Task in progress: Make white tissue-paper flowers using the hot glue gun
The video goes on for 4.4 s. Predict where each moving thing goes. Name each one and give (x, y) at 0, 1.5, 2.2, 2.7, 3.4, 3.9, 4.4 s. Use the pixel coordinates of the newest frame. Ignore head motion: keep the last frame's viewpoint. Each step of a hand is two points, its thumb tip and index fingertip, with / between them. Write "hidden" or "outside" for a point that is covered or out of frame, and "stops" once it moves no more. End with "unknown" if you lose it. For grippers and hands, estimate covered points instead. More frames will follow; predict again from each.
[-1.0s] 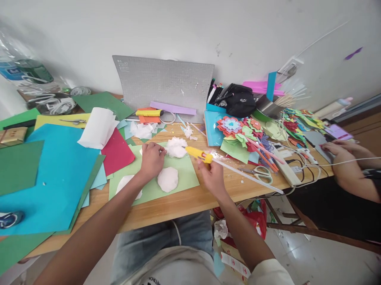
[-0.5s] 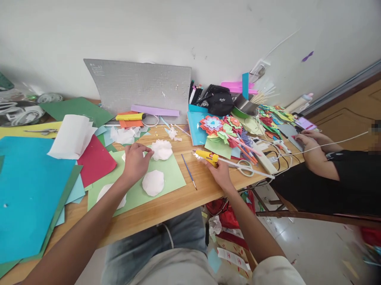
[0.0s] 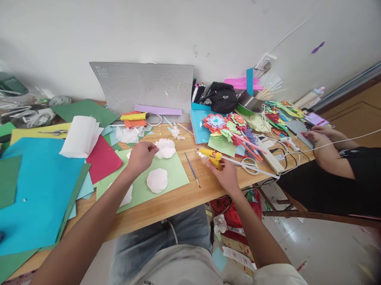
thin blue paintbrush: (192, 169) (178, 154) (174, 158) (172, 152) (162, 146) (169, 148) (172, 149)
right hand: (210, 164)/(217, 160) (174, 155)/(169, 157) (170, 158)/(165, 158) (168, 155)/(164, 156) (162, 149)/(161, 153) (166, 151)/(162, 153) (167, 151)/(165, 153)

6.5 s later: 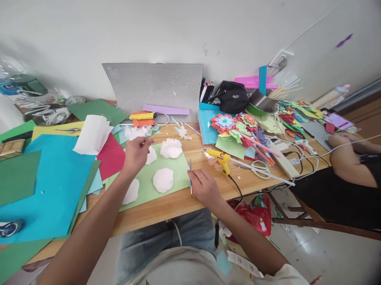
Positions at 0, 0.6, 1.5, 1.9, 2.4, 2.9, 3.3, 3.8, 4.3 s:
yellow hot glue gun: (221, 158) (221, 158) (221, 158) (221, 158) (221, 158) (221, 159) (221, 161) (186, 166) (183, 168)
small white tissue petal: hidden hidden (186, 158) (180, 159) (170, 168) (169, 155) (167, 160) stops
left hand: (151, 140)/(152, 144) (189, 139)/(190, 136) (187, 156)/(184, 155) (180, 162)/(180, 154) (171, 168)/(169, 169) (169, 157)/(167, 159) (167, 161)/(166, 163) (165, 164)/(166, 165) (164, 163)/(165, 164)
right hand: (192, 180)/(185, 174) (215, 185)/(211, 180) (188, 160)/(187, 155) (182, 161)/(179, 162) (194, 172)/(192, 170) (217, 168)/(224, 164) (216, 165)/(216, 163) (188, 173)/(186, 164) (183, 173)/(183, 167)

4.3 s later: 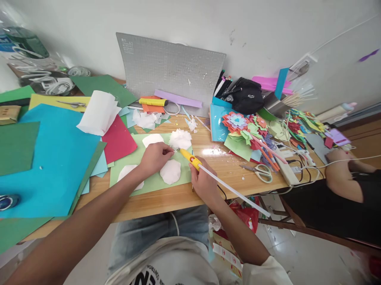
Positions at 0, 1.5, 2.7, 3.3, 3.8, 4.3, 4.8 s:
yellow hot glue gun: (192, 160) (192, 161) (194, 155) (204, 153) (193, 154) stops
right hand: (192, 165)/(193, 159) (191, 166)/(192, 160) (193, 160)/(195, 154) (203, 158)/(203, 153) (193, 159)/(194, 153) stops

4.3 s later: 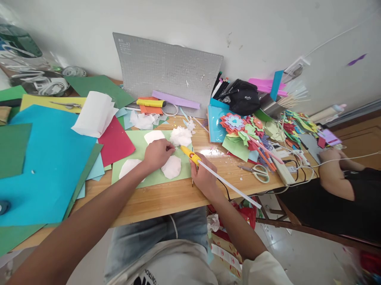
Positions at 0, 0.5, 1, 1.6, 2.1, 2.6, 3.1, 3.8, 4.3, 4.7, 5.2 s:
yellow hot glue gun: (192, 156) (191, 156) (192, 157) (218, 153) (228, 153) stops
thin blue paintbrush: (193, 167) (193, 167) (193, 167) (193, 167) (193, 167) (193, 167) (193, 167) (183, 166) (198, 162) (197, 156) (196, 157)
right hand: (192, 161)/(193, 155) (192, 161)/(193, 155) (192, 162)/(194, 155) (213, 158)/(214, 154) (223, 157)/(225, 158) (228, 164)/(235, 160) (200, 171)/(192, 166) (193, 169)/(188, 167) (200, 159)/(196, 160) (195, 158)/(191, 157) (194, 158)/(189, 156)

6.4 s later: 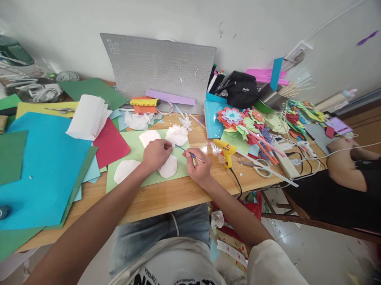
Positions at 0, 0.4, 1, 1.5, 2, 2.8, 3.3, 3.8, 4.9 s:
thin blue paintbrush: (192, 155) (192, 155) (197, 167) (201, 163) (205, 159) (210, 159) (209, 159) (206, 156) (200, 153)
light green sheet with white tissue flowers: (153, 159) (153, 159) (153, 159) (151, 157) (156, 170) (163, 170) (162, 170) (141, 162) (142, 157)
left hand: (171, 148)/(171, 148) (169, 149)/(169, 146) (164, 142)/(162, 148) (164, 177)/(165, 161) (154, 198)/(164, 179) (159, 190)/(169, 175) (141, 142)/(141, 141) (123, 128)/(121, 131) (141, 154)/(139, 141)
right hand: (189, 155)/(185, 155) (189, 154)/(185, 155) (199, 172)/(193, 166) (206, 172)/(199, 165) (208, 170)/(205, 166) (213, 170)/(209, 168) (212, 170)/(208, 169) (207, 167)/(203, 165) (202, 164)/(198, 161)

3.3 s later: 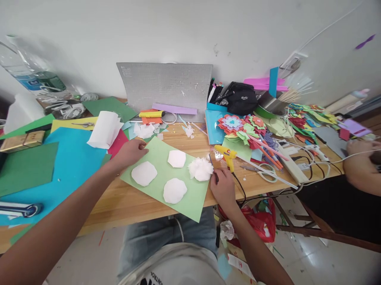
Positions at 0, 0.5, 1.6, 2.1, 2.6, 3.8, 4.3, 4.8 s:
thin blue paintbrush: (211, 164) (208, 161) (202, 157) stops
light green sheet with white tissue flowers: (167, 175) (148, 167) stops
pile of white tissue scraps: (146, 130) (146, 130) (146, 130) (146, 130) (150, 128) (175, 124) (168, 126) (168, 126)
left hand: (149, 149)/(148, 148) (134, 137)/(132, 139) (149, 160)/(147, 148) (147, 160)/(146, 148) (149, 135)/(142, 119) (171, 120)/(174, 116) (162, 119)/(164, 109) (142, 134)/(142, 134)
right hand: (215, 174)/(211, 173) (210, 171)/(205, 169) (205, 168)/(200, 166) stops

